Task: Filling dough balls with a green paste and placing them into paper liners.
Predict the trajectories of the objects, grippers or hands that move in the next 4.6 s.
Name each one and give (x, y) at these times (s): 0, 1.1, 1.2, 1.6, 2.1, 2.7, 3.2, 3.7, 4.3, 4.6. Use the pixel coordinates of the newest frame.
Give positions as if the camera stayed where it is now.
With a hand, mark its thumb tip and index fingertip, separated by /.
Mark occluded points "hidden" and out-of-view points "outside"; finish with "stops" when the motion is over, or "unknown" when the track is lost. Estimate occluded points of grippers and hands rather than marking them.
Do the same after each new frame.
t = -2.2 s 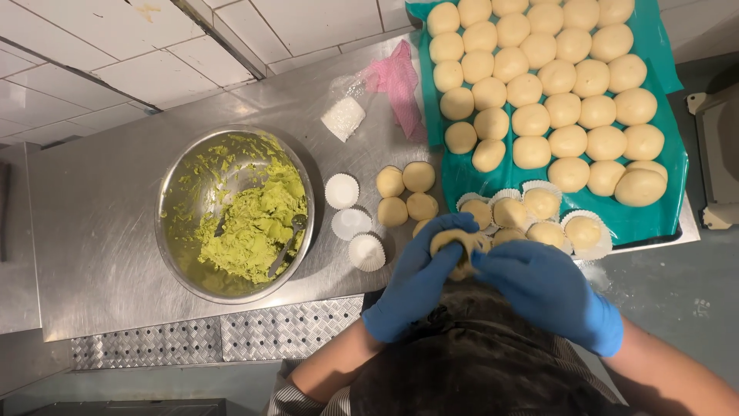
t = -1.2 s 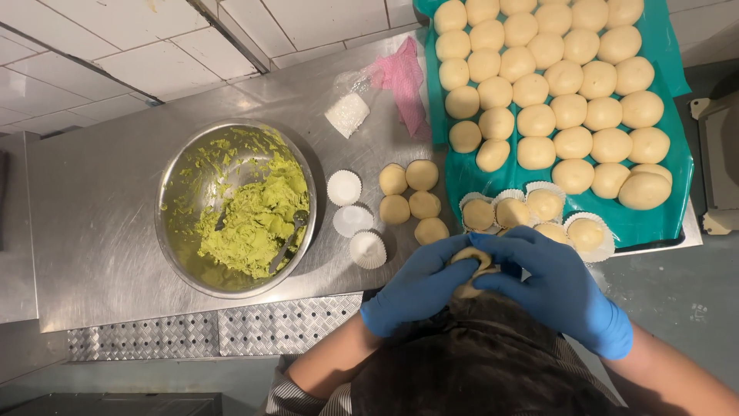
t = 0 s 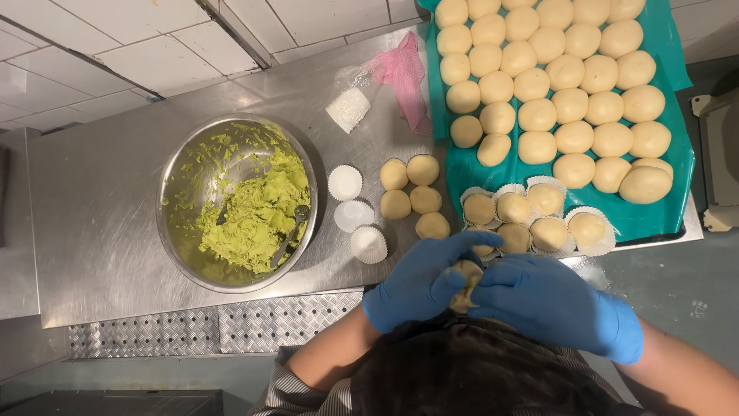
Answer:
filled dough bun: (464, 284) (465, 251) (462, 255) (458, 265) (460, 256) (454, 249) (456, 249) (457, 247) (504, 242) (482, 240)
white paper liner: (353, 216) (353, 216) (353, 216) (353, 216) (353, 216) (353, 216) (353, 216) (353, 216) (358, 222) (388, 199)
left hand: (466, 274)/(494, 240) (458, 223)/(463, 184) (446, 224)/(474, 203) (437, 199)/(502, 228) (430, 200)/(495, 220) (430, 207)/(482, 200) (419, 200)/(473, 200) (450, 251)/(450, 229) (349, 219)/(337, 216) (380, 214)/(373, 196)
right hand: (486, 315)/(474, 303) (490, 257)/(498, 259) (483, 268)/(489, 260) (479, 286)/(471, 266) (478, 269)/(480, 264) (484, 259)/(473, 245) (483, 269)/(471, 247) (474, 284)/(457, 234) (508, 229)/(488, 226) (481, 236)/(464, 219)

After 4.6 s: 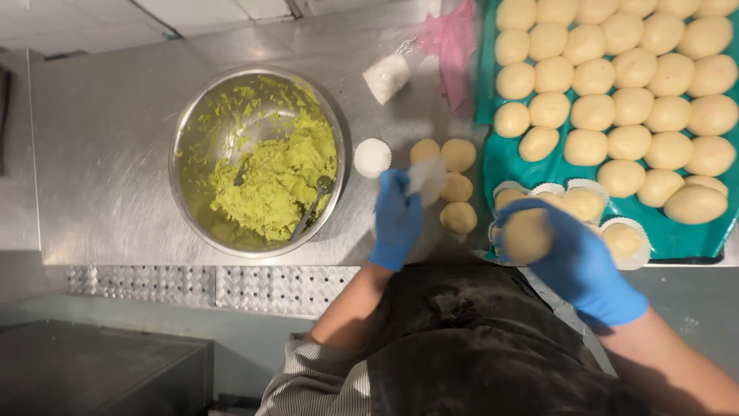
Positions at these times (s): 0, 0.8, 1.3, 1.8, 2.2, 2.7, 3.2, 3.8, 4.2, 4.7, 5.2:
filled dough bun: (527, 236) (521, 208) (606, 188) (726, 201) (674, 219) (641, 216) (618, 213) (585, 202) (604, 209) (617, 216) (617, 216)
white paper liner: (425, 181) (525, 204) (618, 185) (738, 198) (684, 218) (650, 216) (626, 213) (590, 200) (605, 206) (619, 214) (619, 214)
pale dough ball: (621, 178) (621, 178) (621, 178) (621, 178) (621, 178) (621, 178) (602, 178) (559, 151) (483, 196) (416, 190) (373, 201)
clump of three dough balls: (686, 198) (686, 198) (686, 198) (686, 198) (686, 198) (686, 198) (686, 198) (686, 198) (686, 198) (668, 196) (722, 173)
left hand: (413, 196)/(409, 176) (511, 192)/(521, 179) (558, 189)/(571, 167) (548, 156)/(559, 138) (585, 209)/(599, 186) (607, 272)/(622, 237) (601, 183)/(577, 165) (552, 153)/(545, 124) (470, 205)/(474, 172) (399, 199)/(408, 171) (375, 193)/(362, 173)
right hand: (527, 231)/(509, 212) (546, 205)/(558, 172) (696, 197)/(690, 168) outside (724, 216)/(714, 200) (674, 208)/(682, 204) (645, 213)/(660, 208) (605, 201)/(618, 203) (635, 203)/(648, 212) (655, 218)/(667, 184) (725, 176)/(727, 155)

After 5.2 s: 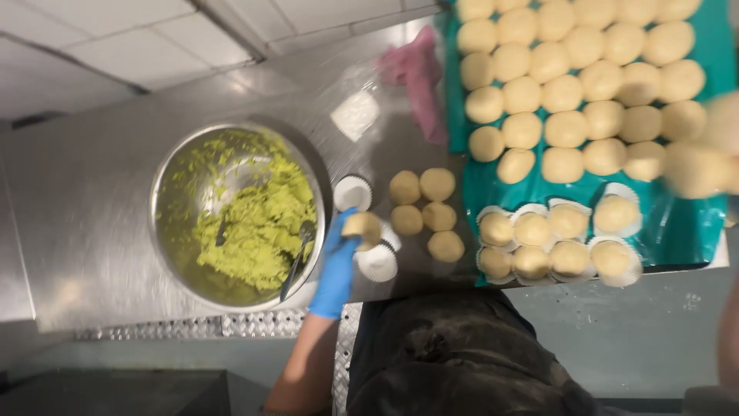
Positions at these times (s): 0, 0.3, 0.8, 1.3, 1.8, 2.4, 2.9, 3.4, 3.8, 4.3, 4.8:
pale dough ball: (361, 230) (415, 243) (404, 243) (415, 254) (461, 274) (475, 283) (481, 293) (490, 297) stops
clump of three dough balls: (704, 159) (407, 168) (386, 156) stops
left hand: (362, 221)/(347, 200) (425, 257)/(438, 242) (378, 256)/(376, 250) (367, 258)/(347, 236) (446, 287)/(432, 248) (454, 280)/(455, 258) (469, 287)/(471, 266) (472, 292)/(465, 262) (472, 295)/(469, 270) (471, 294)/(472, 273) (468, 297)/(468, 284)
right hand: (708, 162)/(707, 141) (407, 181)/(411, 155) (383, 216)/(386, 197) (416, 260)/(420, 233) (469, 261)/(471, 244) (460, 304)/(483, 226) (466, 287)/(469, 265) (488, 277)/(486, 265) (490, 278)/(490, 266) (495, 308)/(499, 258) (479, 300)/(477, 273)

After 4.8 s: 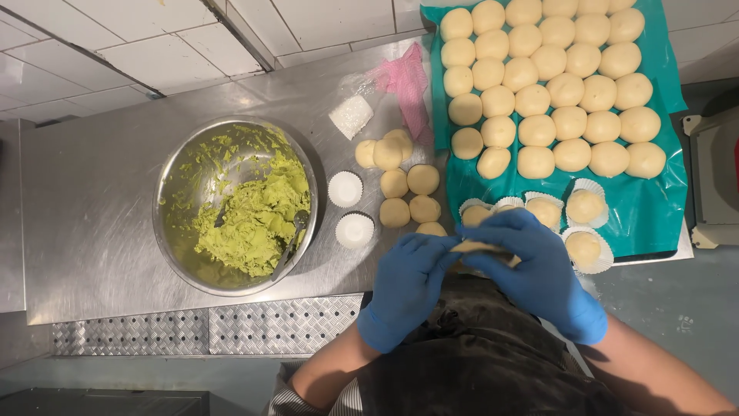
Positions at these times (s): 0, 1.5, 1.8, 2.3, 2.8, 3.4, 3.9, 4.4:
pale dough ball: (478, 253) (195, 313) (210, 308) stops
metal spoon: (292, 242) (292, 242) (288, 249) (279, 236) (293, 238) (296, 227) (286, 246) (286, 244)
left hand: (458, 253)/(459, 241) (169, 316)/(194, 298) (185, 308)/(210, 289) (185, 304)/(210, 287) stops
right hand: (468, 258)/(466, 234) (298, 236)/(294, 231) (296, 268)/(282, 262) (266, 240)/(274, 236) (299, 250)/(289, 244) (293, 233)/(292, 228) (291, 259)/(282, 253) (278, 249)/(283, 242)

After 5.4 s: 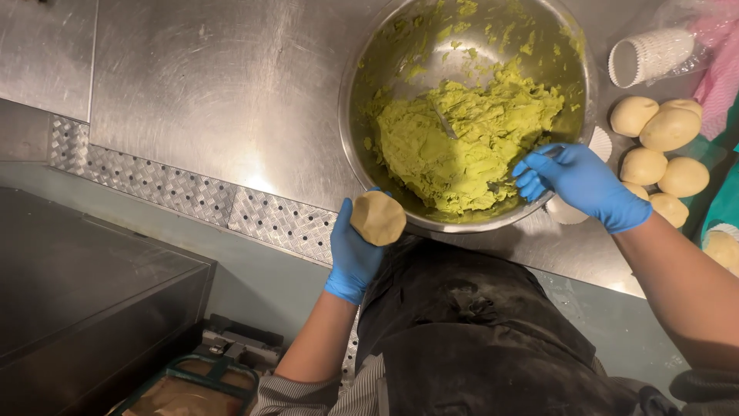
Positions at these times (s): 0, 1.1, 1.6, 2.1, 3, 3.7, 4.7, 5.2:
pale dough ball: (378, 217) (393, 227) (439, 210) (457, 198) (384, 211) (376, 212) (445, 202) (431, 200)
metal spoon: (515, 179) (528, 197) (529, 191) (510, 228) (497, 220) (509, 211) (480, 238) (558, 210)
left hand: (349, 203)/(374, 192) (369, 213)/(391, 202) (410, 190)/(440, 180) (454, 205)/(454, 170) (369, 207)/(377, 178) (356, 204)/(366, 188) (446, 203)/(448, 165) (436, 205)/(427, 161)
right hand: (531, 158)/(519, 175) (551, 182)/(534, 190) (570, 184)/(544, 186) (526, 292)/(517, 262) (504, 220)/(504, 230) (525, 189)/(509, 208) (504, 295)/(491, 264) (633, 249)/(618, 241)

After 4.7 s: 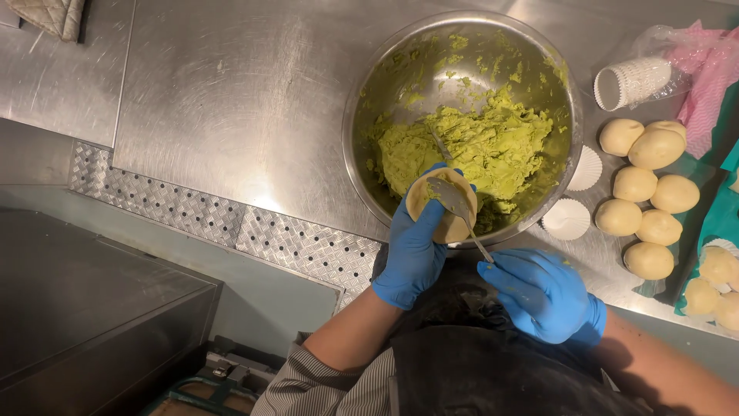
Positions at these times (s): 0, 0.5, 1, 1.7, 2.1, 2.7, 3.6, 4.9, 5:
pale dough ball: (442, 205) (429, 203) (383, 211) (360, 222) (354, 226) (418, 173) (462, 209) (501, 240) (499, 248)
metal spoon: (473, 235) (541, 198) (518, 213) (538, 201) stops
left hand: (442, 204)/(445, 171) (433, 208)/(426, 168) (382, 209)/(382, 180) (328, 213)/(358, 193) (323, 216)/(354, 204) (391, 157)/(425, 143) (451, 214)/(475, 175) (515, 253)/(523, 219) (514, 260)/(524, 232)
right hand: (500, 296)/(486, 265) (619, 247)/(603, 239) (539, 219)/(526, 207) (498, 84)/(504, 90) (493, 90)/(497, 92) (428, 183)/(425, 175) (510, 232)/(493, 200) (540, 255)/(542, 247) (543, 282)/(544, 271)

